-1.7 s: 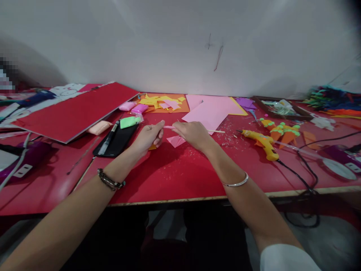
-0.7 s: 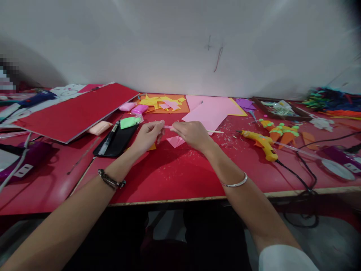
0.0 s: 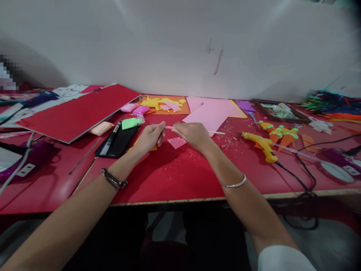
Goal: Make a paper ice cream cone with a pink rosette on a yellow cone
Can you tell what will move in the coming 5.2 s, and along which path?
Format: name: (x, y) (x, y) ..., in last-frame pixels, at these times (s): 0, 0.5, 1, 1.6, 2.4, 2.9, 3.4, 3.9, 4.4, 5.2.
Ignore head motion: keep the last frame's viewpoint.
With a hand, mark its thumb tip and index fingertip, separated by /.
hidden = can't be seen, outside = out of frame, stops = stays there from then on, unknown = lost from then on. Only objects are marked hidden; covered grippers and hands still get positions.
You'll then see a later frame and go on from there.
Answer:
thin wooden stick: (195, 130) (200, 129) (191, 134) (194, 127) (189, 133) stops
pink folded paper piece: (169, 127) (163, 123) (168, 126) (169, 136) stops
pink folded paper piece: (177, 142) (177, 142) (177, 142) (175, 131) (172, 125) (174, 123) stops
left hand: (166, 123)/(164, 137) (158, 120)/(158, 129) (161, 132)/(160, 133) (165, 127)/(167, 133) (170, 130)/(171, 119) (171, 129)/(174, 131) (175, 132)/(175, 141) (170, 128)/(168, 138) (167, 123)/(167, 134) (167, 124)/(168, 136)
right hand: (173, 131)/(178, 131) (181, 127)/(185, 131) (178, 136)/(179, 140) (181, 122)/(180, 126) (174, 129)/(175, 118) (174, 126)/(177, 132) (173, 129)/(172, 134) (173, 129)/(178, 137) (173, 129)/(178, 141) (172, 129)/(179, 141)

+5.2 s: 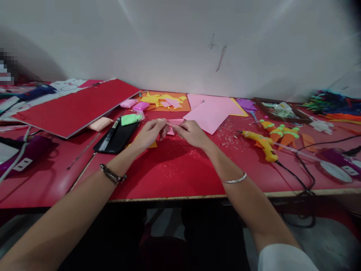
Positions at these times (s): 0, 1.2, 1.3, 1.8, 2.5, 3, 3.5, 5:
pink folded paper piece: (175, 122) (177, 128) (177, 128) (175, 127) (168, 129) stops
left hand: (167, 120)/(168, 133) (170, 127)/(168, 139) (170, 126)/(168, 140) (168, 122)/(164, 136) (166, 120)/(161, 136) (166, 123)/(160, 135) (166, 123)/(158, 136) (164, 120)/(158, 136)
right hand: (172, 126)/(179, 137) (171, 132)/(170, 141) (170, 133)/(170, 141) (169, 130)/(171, 138) (172, 130)/(170, 131) (170, 129)/(171, 140) (173, 132)/(169, 132) (170, 131)/(171, 139)

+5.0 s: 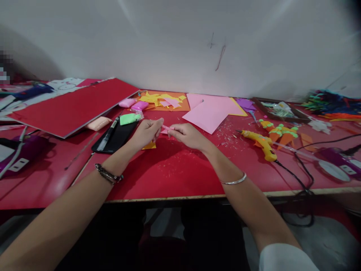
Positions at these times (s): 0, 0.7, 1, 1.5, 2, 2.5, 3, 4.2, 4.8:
thin wooden stick: (187, 135) (187, 136) (188, 135) (192, 134) (190, 134) (189, 131) (184, 130) (191, 130) (191, 129)
pink folded paper piece: (166, 128) (166, 128) (166, 128) (166, 128) (167, 126) (171, 124) (172, 124) (178, 143) (178, 135)
left hand: (163, 119)/(157, 136) (164, 122)/(158, 134) (164, 121)/(157, 136) (165, 121)/(158, 134) (165, 119)/(159, 133) (163, 121)/(162, 129) (170, 126)/(168, 127) (174, 142)/(178, 140) (171, 133)/(171, 133)
right hand: (169, 131)/(170, 138) (169, 128)/(169, 139) (168, 131)/(171, 139) (171, 130)/(174, 131) (169, 128)/(173, 129) (172, 129)/(172, 118) (172, 130)/(171, 115) (184, 126)/(180, 126) (186, 118)/(182, 118)

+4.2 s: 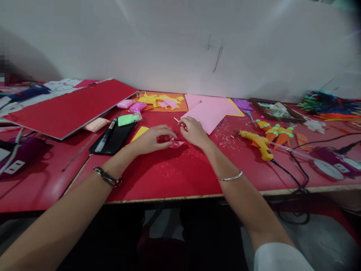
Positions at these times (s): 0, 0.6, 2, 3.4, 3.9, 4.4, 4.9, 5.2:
pink folded paper piece: (164, 133) (164, 133) (164, 133) (170, 134) (169, 121) (172, 121) (173, 120) (170, 117)
pink folded paper piece: (176, 144) (177, 136) (172, 125) hidden hidden hidden (183, 133) (183, 133)
left hand: (172, 143)/(176, 140) (170, 133)/(169, 134) (166, 129)/(164, 130) (170, 132)/(167, 134) (168, 126)/(169, 127) (169, 127)/(171, 127) (166, 126)/(168, 127) (161, 122)/(162, 123)
right hand: (183, 127)/(179, 126) (184, 119)/(180, 118) (181, 124)/(182, 125) (177, 131)/(175, 132) (177, 122)/(179, 126) (178, 124)/(178, 127) (182, 119)/(181, 122) (184, 119)/(181, 122)

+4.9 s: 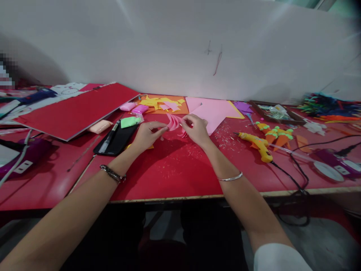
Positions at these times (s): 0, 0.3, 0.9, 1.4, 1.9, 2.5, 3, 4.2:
pink folded paper piece: (174, 123) (171, 119) (174, 131) (171, 135) (166, 136) (167, 136) (171, 134) (170, 129)
left hand: (167, 128)/(169, 129) (163, 125)/(163, 125) (168, 132)/(169, 133) (162, 134)/(165, 131) (159, 134)/(162, 129) (161, 138)/(164, 133) (165, 140)/(165, 135) (165, 136)/(165, 127)
right hand: (183, 121)/(181, 124) (185, 121)/(182, 124) (181, 127)/(174, 124) (177, 129)/(172, 126) (177, 130)/(172, 125) (179, 128)/(174, 126) (180, 128)/(174, 126) (176, 135)/(175, 134)

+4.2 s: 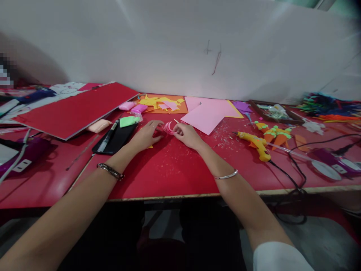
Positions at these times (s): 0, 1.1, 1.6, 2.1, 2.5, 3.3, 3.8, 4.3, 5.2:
yellow hot glue gun: (256, 142) (256, 142) (256, 142) (256, 139) (238, 98) (194, 117) (195, 117) stops
left hand: (163, 136)/(164, 126) (164, 135)/(163, 134) (166, 137)/(167, 136) (162, 135)/(164, 134) (158, 131)/(159, 131) (159, 129)/(161, 130) (159, 129)/(162, 131) (159, 128)/(160, 130) (159, 128)/(160, 129)
right hand: (175, 134)/(174, 133) (175, 123)/(174, 125) (247, 163)/(257, 169) (261, 146)/(262, 148) (236, 116)/(243, 104) (195, 133)/(202, 119) (198, 131)/(202, 119) (198, 131)/(201, 121) (201, 130)/(203, 119)

